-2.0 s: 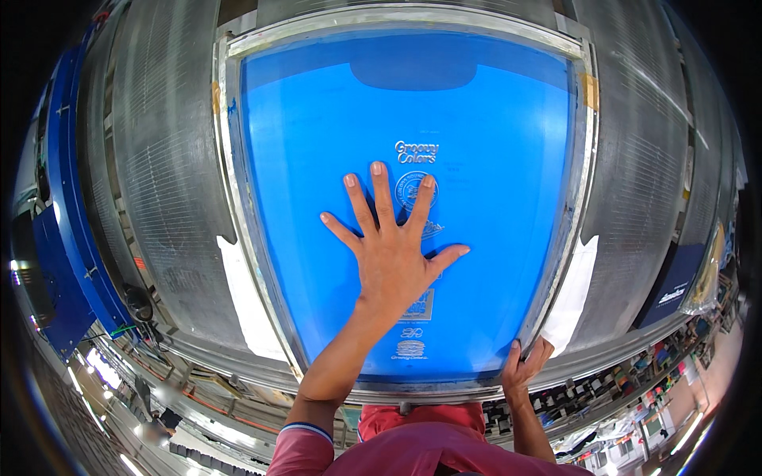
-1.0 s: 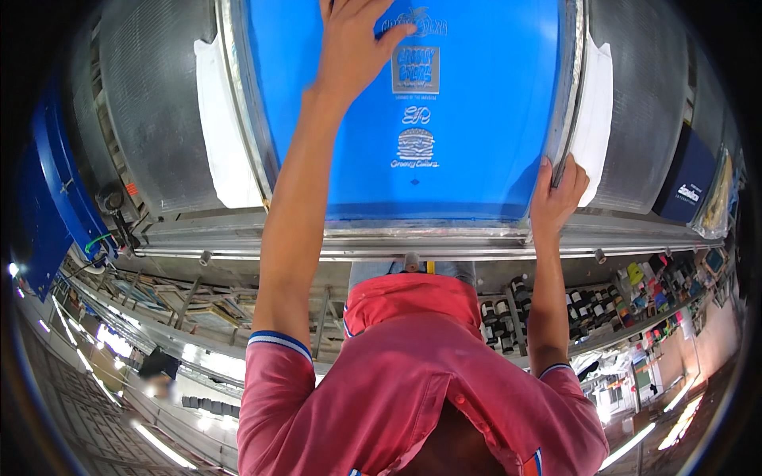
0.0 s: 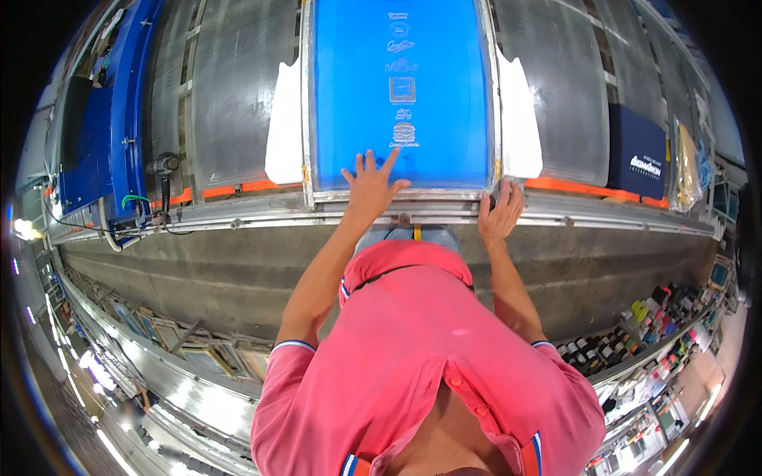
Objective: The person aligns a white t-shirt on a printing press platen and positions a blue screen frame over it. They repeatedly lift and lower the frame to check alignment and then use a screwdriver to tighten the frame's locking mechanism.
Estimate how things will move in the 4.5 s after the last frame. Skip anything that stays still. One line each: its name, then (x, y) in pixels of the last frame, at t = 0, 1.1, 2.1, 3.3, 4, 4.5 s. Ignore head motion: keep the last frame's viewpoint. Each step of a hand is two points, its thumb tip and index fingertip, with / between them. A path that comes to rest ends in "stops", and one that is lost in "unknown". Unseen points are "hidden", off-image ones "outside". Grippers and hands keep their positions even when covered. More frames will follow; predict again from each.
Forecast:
blue screen printing frame: (401, 71) (399, 76) (400, 76) (417, 65) (597, 128) (583, 118)
left hand: (407, 183)/(392, 151) (414, 197)/(400, 157) (411, 189)/(394, 154) (330, 160)/(325, 179) (504, 174)/(477, 153) (466, 169)/(437, 151)
right hand: (485, 194)/(506, 180) (482, 196)/(502, 181) (484, 195)/(504, 181) (526, 165)/(527, 163) (629, 216)/(622, 221) (623, 208)/(617, 211)

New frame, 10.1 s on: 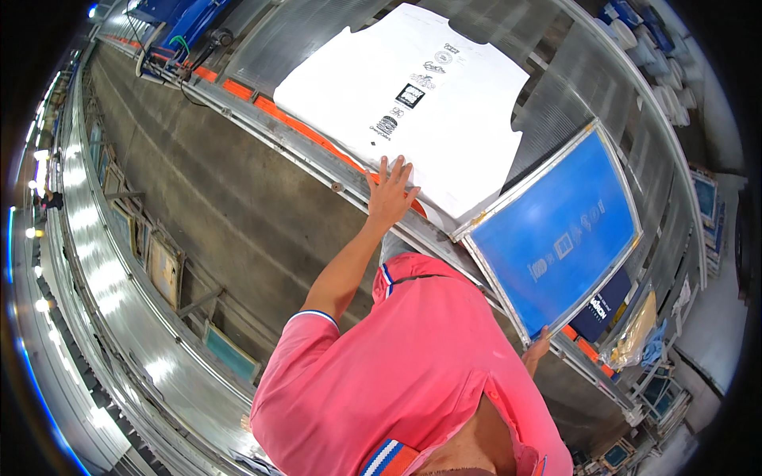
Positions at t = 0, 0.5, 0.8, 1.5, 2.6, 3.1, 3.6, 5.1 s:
right hand: (546, 325)/(542, 325) (546, 326)/(542, 325) (546, 326)/(543, 325) (547, 326)/(544, 325) (546, 327)/(543, 326) (546, 327)/(543, 326) (543, 328)/(538, 331) (383, 170)/(374, 180)

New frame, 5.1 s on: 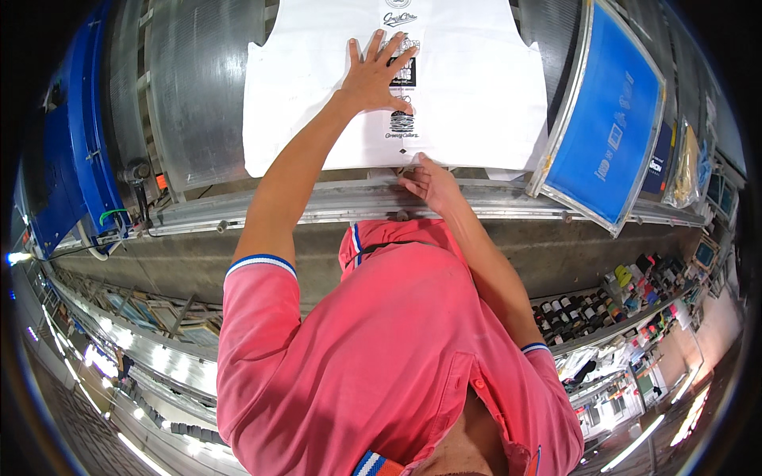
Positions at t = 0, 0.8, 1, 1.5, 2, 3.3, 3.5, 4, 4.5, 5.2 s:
blue screen printing frame: (610, 119) (610, 119) (610, 119) (610, 119) (610, 119) (610, 119) (594, 110) (600, 114) (535, 61) (397, 52)
white printed t-shirt: (396, 71) (398, 73) (398, 68) (397, 69) (398, 65) (256, 110) stops
left hand: (409, 108)/(415, 51) (398, 162)/(410, 100) (402, 161)/(410, 99) (418, 11)/outside (421, 78)/(420, 46) (423, 194)/(400, 156) (421, 186)/(397, 155) (407, 159)/(383, 143) (409, 93)/(411, 87) (303, 145)/(287, 135)
right hand: (420, 157)/(413, 167) (415, 164)/(408, 146) (419, 137)/(417, 119) (408, 116)/(405, 88) (430, 102)/(427, 87) (610, 157)/(618, 150) (633, 193)/(637, 204) (636, 201)/(637, 200) (600, 154)/(599, 151) (497, 131)/(510, 123)

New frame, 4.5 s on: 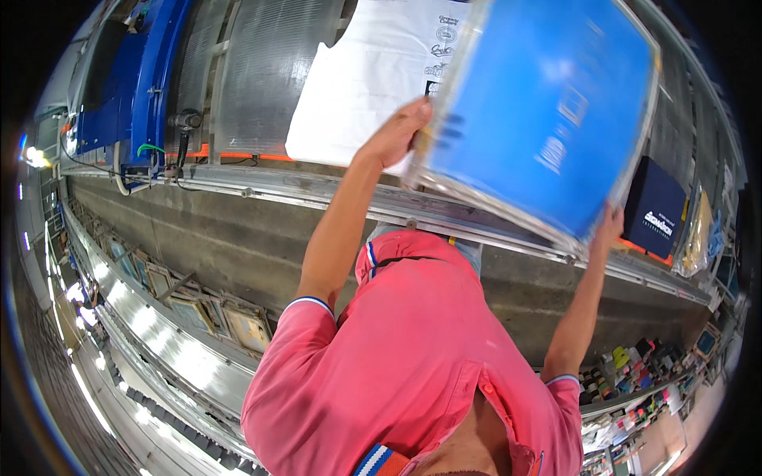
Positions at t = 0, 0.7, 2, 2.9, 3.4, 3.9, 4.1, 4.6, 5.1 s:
blue screen printing frame: (550, 101) (433, 82) (433, 82) (433, 75) (435, 69) (435, 72) (434, 69) (431, 65) (474, 105)
left hand: (432, 105)/(437, 106) (337, 146)/(326, 134) (334, 151)/(323, 139) (329, 162)/(318, 151) (341, 163)/(313, 140) (341, 162)/(312, 139) (342, 160)/(313, 137) (341, 157)/(313, 134) (343, 129)/(317, 106)
right hand: (608, 200)/(609, 199) (513, 168)/(525, 163) (511, 173)/(525, 170) (509, 186)/(524, 182) (515, 193)/(529, 185) (516, 197)/(530, 191) (516, 195)/(530, 188) (511, 190)/(526, 180) (499, 199)/(519, 193)

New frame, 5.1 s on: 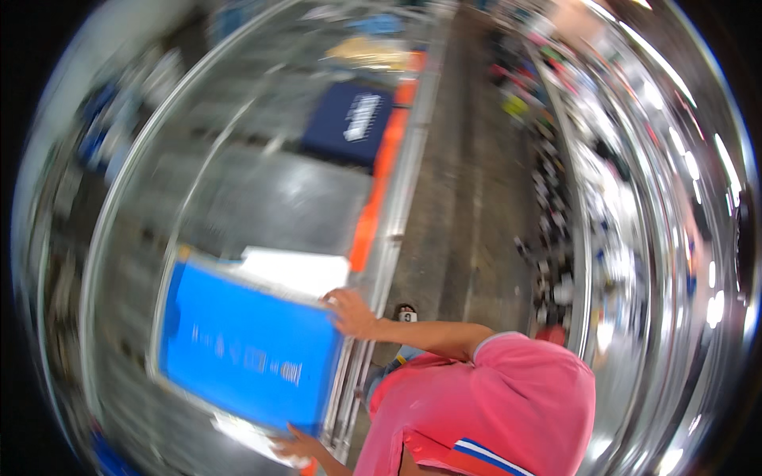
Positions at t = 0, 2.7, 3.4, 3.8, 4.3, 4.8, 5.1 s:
red-handled screwdriver: hidden (603, 132) (603, 132) (599, 168) (541, 213) (473, 325) (414, 394)
left hand: (284, 424)/(263, 439) (576, 130)/(575, 130) (572, 139)/(574, 138) (581, 168)/(581, 171) (533, 254)/(526, 253) (464, 385)/(456, 384) (377, 447)/(375, 442)
right hand: (330, 319)/(322, 303) (618, 218)/(616, 219) (588, 206)/(586, 209) (574, 212)/(569, 213) (515, 221)/(509, 223) (443, 309)/(443, 307) (412, 366)/(413, 365)

